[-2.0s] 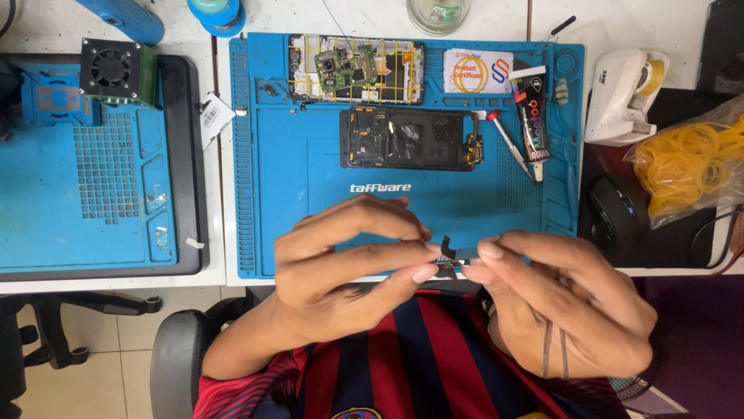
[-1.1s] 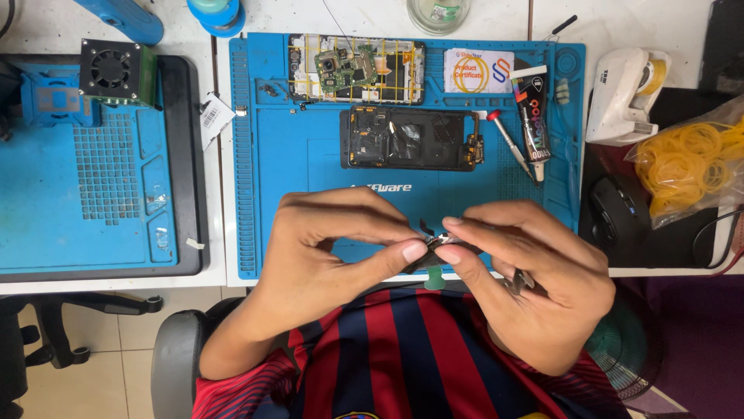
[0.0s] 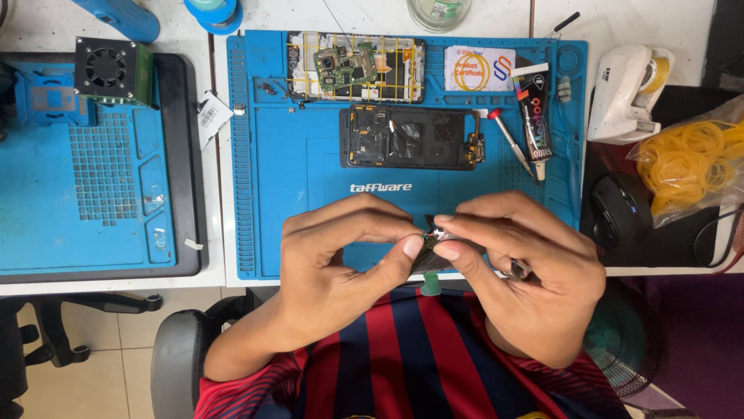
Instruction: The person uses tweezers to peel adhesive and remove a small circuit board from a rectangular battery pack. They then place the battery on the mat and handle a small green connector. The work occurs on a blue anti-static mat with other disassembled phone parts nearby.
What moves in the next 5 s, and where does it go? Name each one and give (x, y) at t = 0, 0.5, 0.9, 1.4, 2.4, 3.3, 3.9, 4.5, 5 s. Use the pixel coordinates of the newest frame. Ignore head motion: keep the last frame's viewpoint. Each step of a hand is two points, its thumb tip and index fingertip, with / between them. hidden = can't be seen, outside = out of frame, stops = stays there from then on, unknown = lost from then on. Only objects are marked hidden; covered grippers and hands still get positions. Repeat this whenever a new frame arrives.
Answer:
phone battery with white label: (429, 256) (430, 255) (430, 254) (434, 254) (431, 234) (406, 234) (384, 243) (403, 211) (400, 202)
curved metal tweezers: (516, 269) (523, 266) (524, 265) (523, 248) (524, 209) (375, 220) (356, 242) (436, 258) (441, 274)
left hand: (418, 241)/(414, 232) (420, 243)/(416, 234) (420, 242)/(417, 233) (426, 241)/(422, 238) (405, 225)/(410, 219) (360, 193)/(376, 153) (350, 220)/(367, 193) (389, 247)/(392, 216) (397, 246)/(392, 221)
right hand: (438, 240)/(448, 212) (443, 242)/(446, 216) (446, 242)/(450, 216) (450, 242)/(451, 217) (452, 216)/(459, 195) (395, 234)/(390, 227) (377, 237)/(375, 231) (409, 271)/(421, 221) (435, 252)/(432, 238)

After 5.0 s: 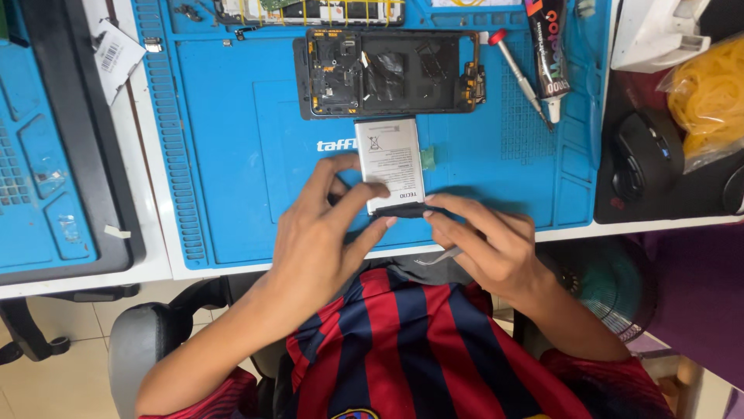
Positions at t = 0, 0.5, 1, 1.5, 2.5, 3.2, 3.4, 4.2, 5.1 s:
phone battery with white label: (391, 165) (389, 176) (395, 180) (396, 177) (396, 177) (397, 185) (394, 186) (400, 181) (400, 177)
curved metal tweezers: (445, 255) (458, 250) (443, 221) (445, 218) (439, 248) hidden hidden (458, 237) (447, 219)
left hand: (390, 224)/(381, 193) (391, 221)/(379, 208) (391, 236)/(375, 195) (353, 255)/(371, 220) (360, 254)/(364, 238) (348, 252)/(368, 231) (348, 257)/(366, 233) (387, 242)/(389, 227) (391, 220)/(390, 205)
right hand: (436, 227)/(433, 211) (428, 236)/(434, 214) (428, 220)/(414, 199) (423, 223)/(416, 197) (422, 232)/(413, 215) (436, 245)/(421, 234) (437, 243)/(414, 236) (447, 237)/(419, 230) (432, 222)/(423, 200)

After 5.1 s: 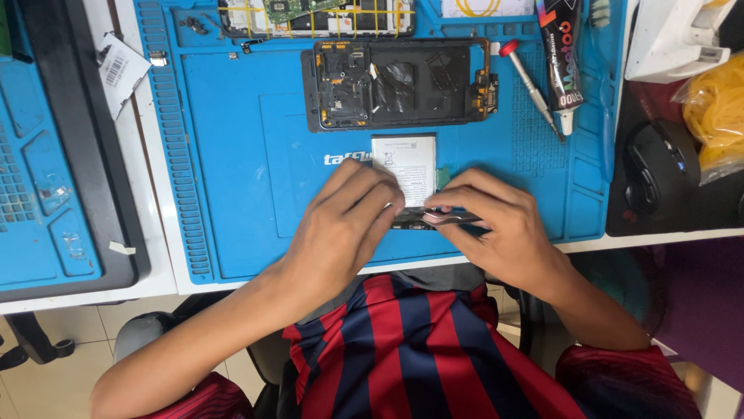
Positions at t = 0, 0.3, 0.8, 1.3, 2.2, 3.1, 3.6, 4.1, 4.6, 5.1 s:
curved metal tweezers: (453, 218) (445, 214) (515, 166) (525, 193) stops
piece of clear tape: hidden hidden hidden hidden (701, 46) (696, 57) (678, 56) (554, 118) (405, 194) (394, 205)
left hand: (397, 218)/(397, 203) (385, 234)/(407, 207) (384, 240)/(408, 199) (388, 229)/(405, 202) (388, 224)/(403, 200) (388, 225)/(405, 199) (388, 226)/(405, 200) (386, 225)/(407, 197) (393, 215)/(406, 188) (392, 208)/(393, 180)
right hand: (438, 221)/(429, 199) (441, 216)/(427, 197) (484, 182)/(480, 157) (720, 16)/(713, 26) (730, 28)/(704, 38) (702, 43)/(697, 47) (684, 48)/(688, 47) (590, 146)/(599, 142) (413, 203)/(416, 200) (401, 215)/(406, 211)

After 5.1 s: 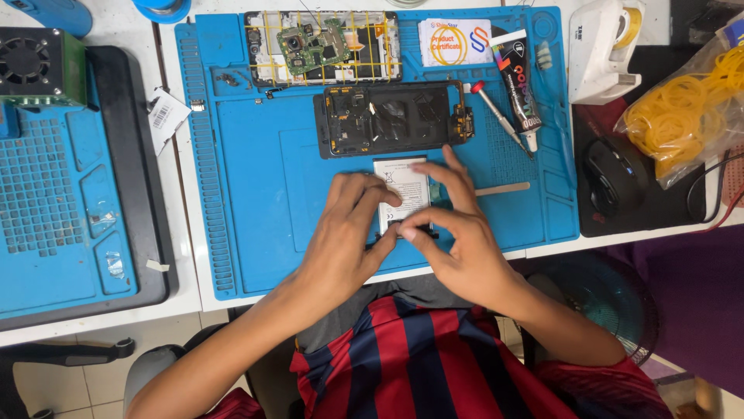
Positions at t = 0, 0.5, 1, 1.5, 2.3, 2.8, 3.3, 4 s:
left hand: (397, 228)/(396, 202) (397, 229)/(401, 203) (395, 234)/(393, 221) (396, 233)/(394, 219) (398, 232)/(399, 220) (402, 235)/(406, 205) (400, 235)/(402, 200) (393, 242)/(399, 191)
right hand: (404, 235)/(408, 231) (423, 211)/(425, 207) (418, 219)/(418, 212) (414, 235)/(420, 231) (410, 218)/(415, 213) (422, 213)/(422, 196) (405, 265)/(410, 222) (438, 246)/(443, 233)

